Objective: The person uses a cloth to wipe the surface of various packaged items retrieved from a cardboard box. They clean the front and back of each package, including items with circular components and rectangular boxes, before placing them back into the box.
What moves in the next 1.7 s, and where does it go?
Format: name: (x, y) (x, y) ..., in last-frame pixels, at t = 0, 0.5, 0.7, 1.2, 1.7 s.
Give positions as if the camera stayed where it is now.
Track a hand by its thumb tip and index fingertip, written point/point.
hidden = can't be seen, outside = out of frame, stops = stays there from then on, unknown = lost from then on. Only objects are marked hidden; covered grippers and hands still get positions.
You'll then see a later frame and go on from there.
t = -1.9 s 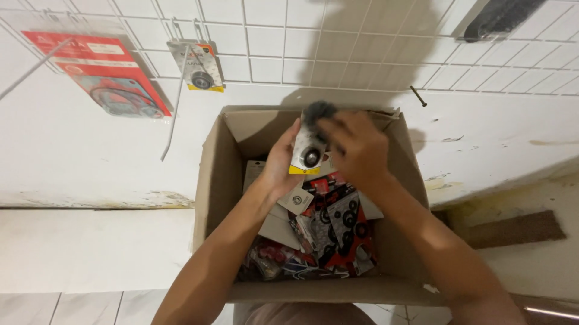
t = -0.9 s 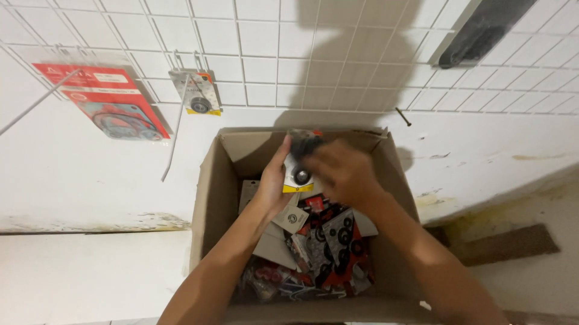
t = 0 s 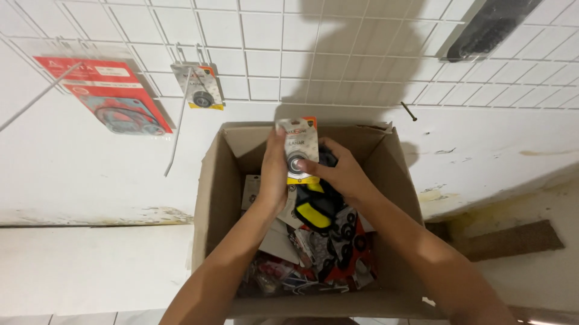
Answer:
carded bearing package with yellow stripe: (300, 151) (302, 143) (309, 145) (296, 158) (300, 164)
dark grey and yellow cloth: (318, 197) (313, 168) (301, 166) (307, 140) (307, 149)
left hand: (284, 127)/(287, 122) (295, 148)/(298, 130) (295, 137)/(307, 133) (294, 145)/(297, 142) (303, 151)/(303, 137)
right hand: (293, 167)/(306, 147) (300, 165)/(307, 148) (294, 195)/(296, 166) (311, 156)/(310, 148) (309, 166)/(306, 154)

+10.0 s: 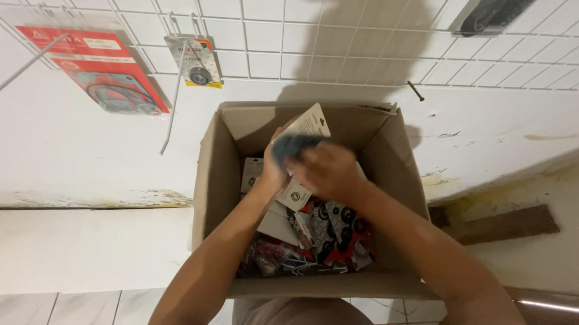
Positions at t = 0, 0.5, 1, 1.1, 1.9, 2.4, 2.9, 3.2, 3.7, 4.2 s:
carded bearing package with yellow stripe: hidden (293, 142) (300, 126) (296, 124) (304, 130) (309, 137) (306, 140) (305, 141) (304, 134) (305, 135)
dark grey and yellow cloth: (293, 148) (312, 116) (313, 181) (313, 176) (311, 116) (305, 124) (308, 119) (297, 135) (316, 110) (308, 124)
right hand: (301, 161)/(294, 152) (313, 134)/(312, 126) (296, 154)/(308, 134) (301, 147)/(309, 127) (319, 129)/(313, 115) (312, 143)/(304, 127) (317, 136)/(311, 123) (315, 141)/(308, 136) (321, 132)/(317, 121) (320, 132)/(311, 122)

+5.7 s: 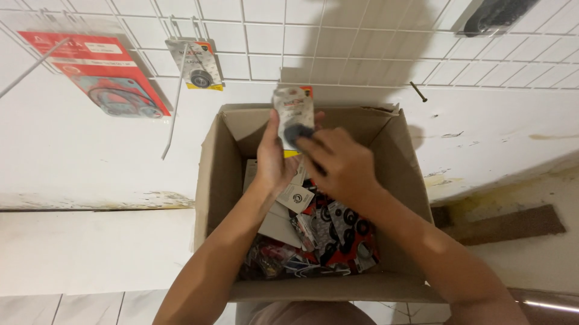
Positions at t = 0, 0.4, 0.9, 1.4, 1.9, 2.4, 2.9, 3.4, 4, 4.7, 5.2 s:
carded bearing package with yellow stripe: (295, 121) (294, 121) (305, 131) (305, 132) (309, 143) (309, 143) (308, 142) (306, 141) (302, 130) (285, 123) (296, 128)
dark grey and yellow cloth: (299, 137) (298, 150) (313, 122) (306, 132) (316, 111) (296, 140) (320, 110) (307, 134) (318, 129) (308, 146) (319, 132)
left hand: (265, 108)/(304, 106) (260, 108)/(301, 105) (283, 114)/(309, 118) (287, 116)/(303, 119) (288, 110)/(322, 119) (273, 110)/(311, 130) (277, 112)/(316, 118) (279, 115)/(309, 116) (284, 112)/(304, 115) (258, 107)/(291, 100) (275, 109)/(302, 106)
right hand: (307, 151)/(303, 140) (304, 160)/(302, 152) (318, 140)/(313, 130) (319, 145)/(311, 134) (324, 130)/(316, 118) (306, 151)/(302, 140) (322, 135)/(321, 118) (313, 154)/(313, 139) (322, 141)/(319, 130) (307, 161)/(310, 156) (320, 145)/(321, 137)

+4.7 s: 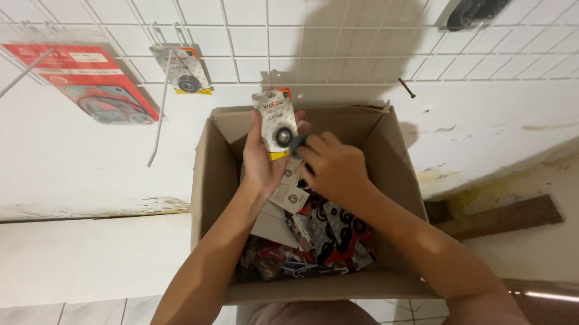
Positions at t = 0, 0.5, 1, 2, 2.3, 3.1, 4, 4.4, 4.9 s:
carded bearing package with yellow stripe: (277, 124) (288, 128) (300, 137) (300, 146) (301, 142) (294, 136) (283, 129) (283, 126) (311, 120)
dark grey and yellow cloth: (300, 146) (311, 131) (294, 145) (302, 124) (312, 113) (307, 119) (287, 166) (321, 121) (323, 170)
left hand: (248, 109)/(282, 101) (266, 110)/(293, 106) (271, 111)/(304, 114) (275, 116)/(304, 123) (280, 117)/(306, 122) (278, 115)/(296, 119) (257, 115)/(290, 112) (264, 116)/(270, 105) (308, 132)/(299, 116)
right hand: (299, 161)/(303, 156) (313, 145)/(313, 136) (306, 150)/(297, 151) (315, 142)/(301, 134) (320, 137)/(309, 125) (316, 137)/(309, 128) (287, 168)/(283, 164) (324, 125)/(321, 120) (310, 122)/(317, 113)

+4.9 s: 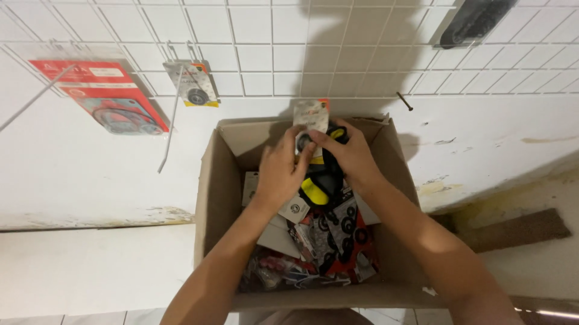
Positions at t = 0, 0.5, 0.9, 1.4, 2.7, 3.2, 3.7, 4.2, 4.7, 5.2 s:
carded bearing package with yellow stripe: (310, 131) (299, 150) (299, 146) (298, 134) (291, 141) (297, 145) (304, 141) (299, 138) (292, 139) (298, 142)
dark grey and yellow cloth: (323, 179) (312, 127) (316, 117) (288, 158) (318, 126) (315, 128) (289, 152) (282, 159) (315, 127) (322, 122)
left hand: (307, 142)/(299, 127) (287, 139)/(300, 134) (284, 157)/(296, 156) (284, 151)/(298, 158) (267, 135)/(285, 158) (270, 136)/(287, 159) (275, 137)/(292, 158) (276, 137)/(291, 156) (277, 137)/(291, 154) (280, 137)/(295, 150)
right hand: (310, 132)/(316, 124) (309, 147)/(306, 131) (320, 146)/(312, 128) (300, 169)/(289, 160) (317, 144)/(315, 135) (316, 145)/(313, 137) (297, 168)/(291, 157) (293, 167)/(285, 160) (316, 149)/(314, 139) (314, 140)/(317, 130)

